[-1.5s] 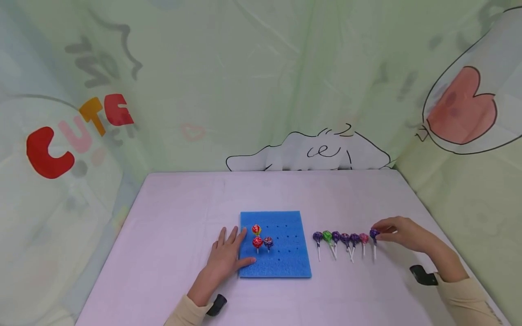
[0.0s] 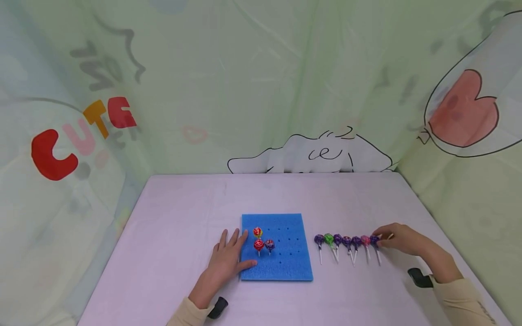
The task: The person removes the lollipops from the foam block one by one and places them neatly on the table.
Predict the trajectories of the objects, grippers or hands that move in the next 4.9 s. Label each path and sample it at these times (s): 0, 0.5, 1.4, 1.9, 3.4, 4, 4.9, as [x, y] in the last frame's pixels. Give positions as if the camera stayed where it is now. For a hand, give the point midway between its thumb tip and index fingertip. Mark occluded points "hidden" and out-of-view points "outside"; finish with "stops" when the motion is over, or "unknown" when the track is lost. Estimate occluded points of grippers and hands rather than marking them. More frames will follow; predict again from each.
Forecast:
right hand: [387, 239] [386, 238] [364, 233] [349, 232] [296, 243] [282, 244] [281, 245]

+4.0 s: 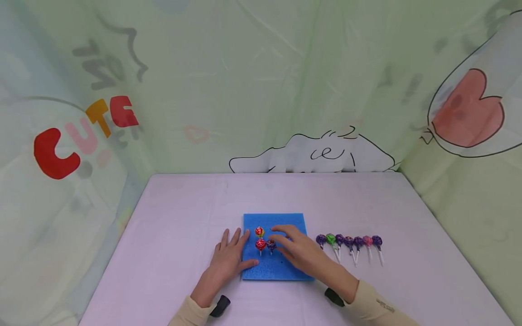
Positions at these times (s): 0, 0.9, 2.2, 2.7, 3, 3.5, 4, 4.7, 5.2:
purple lollipop: [272, 245] [271, 246] [276, 242] [279, 243] [283, 243] [293, 240] [307, 238] [325, 239] [342, 239]
right hand: [284, 244] [282, 245] [287, 240] [290, 242] [294, 241] [305, 239] [319, 236] [338, 236] [354, 236]

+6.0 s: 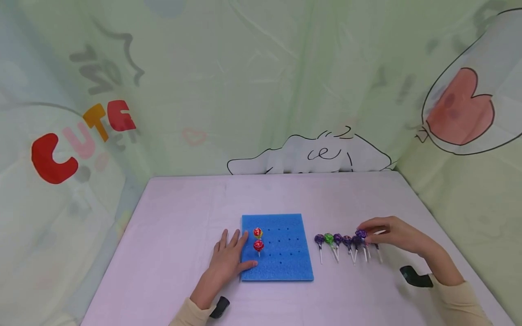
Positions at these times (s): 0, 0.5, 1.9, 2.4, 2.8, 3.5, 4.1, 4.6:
purple lollipop: [360, 236] [375, 236] [384, 238] [382, 238] [387, 241] [392, 244] stops
right hand: [374, 233] [387, 232] [396, 237] [394, 237] [394, 235] [391, 233] [376, 227] [355, 225]

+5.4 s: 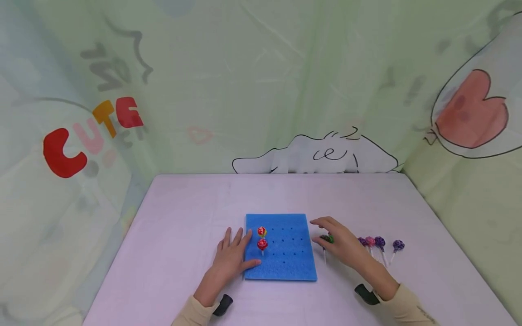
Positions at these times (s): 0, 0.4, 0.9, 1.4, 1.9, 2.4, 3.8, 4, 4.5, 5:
yellow and red lollipop: [262, 233] [262, 233] [262, 233] [262, 233] [262, 232] [263, 230] [303, 230] [310, 230] [334, 231] [353, 231]
right hand: [324, 231] [305, 238] [287, 238] [274, 233] [273, 234] [275, 231] [314, 227] [323, 227] [345, 227] [365, 227]

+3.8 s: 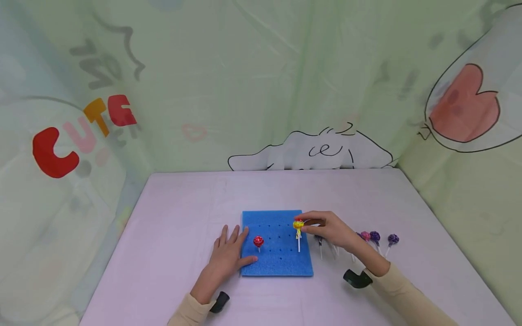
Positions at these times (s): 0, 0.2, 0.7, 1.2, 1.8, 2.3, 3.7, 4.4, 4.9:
yellow and red lollipop: [299, 226] [306, 226] [329, 227] [349, 227] [372, 228] [393, 233] [402, 242] stops
right hand: [310, 224] [319, 224] [341, 223] [360, 222] [385, 223] [406, 228] [415, 239] [415, 229] [393, 222]

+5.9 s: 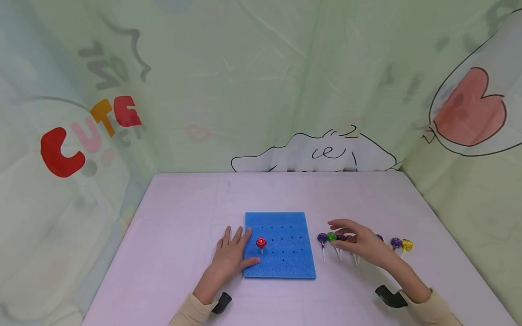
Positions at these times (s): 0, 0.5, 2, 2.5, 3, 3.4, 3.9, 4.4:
red lollipop: [261, 244] [261, 244] [262, 244] [261, 243] [266, 236] [276, 234] [299, 233] [333, 235]
right hand: [341, 233] [317, 235] [273, 243] [272, 242] [278, 237] [289, 233] [311, 233] [346, 234]

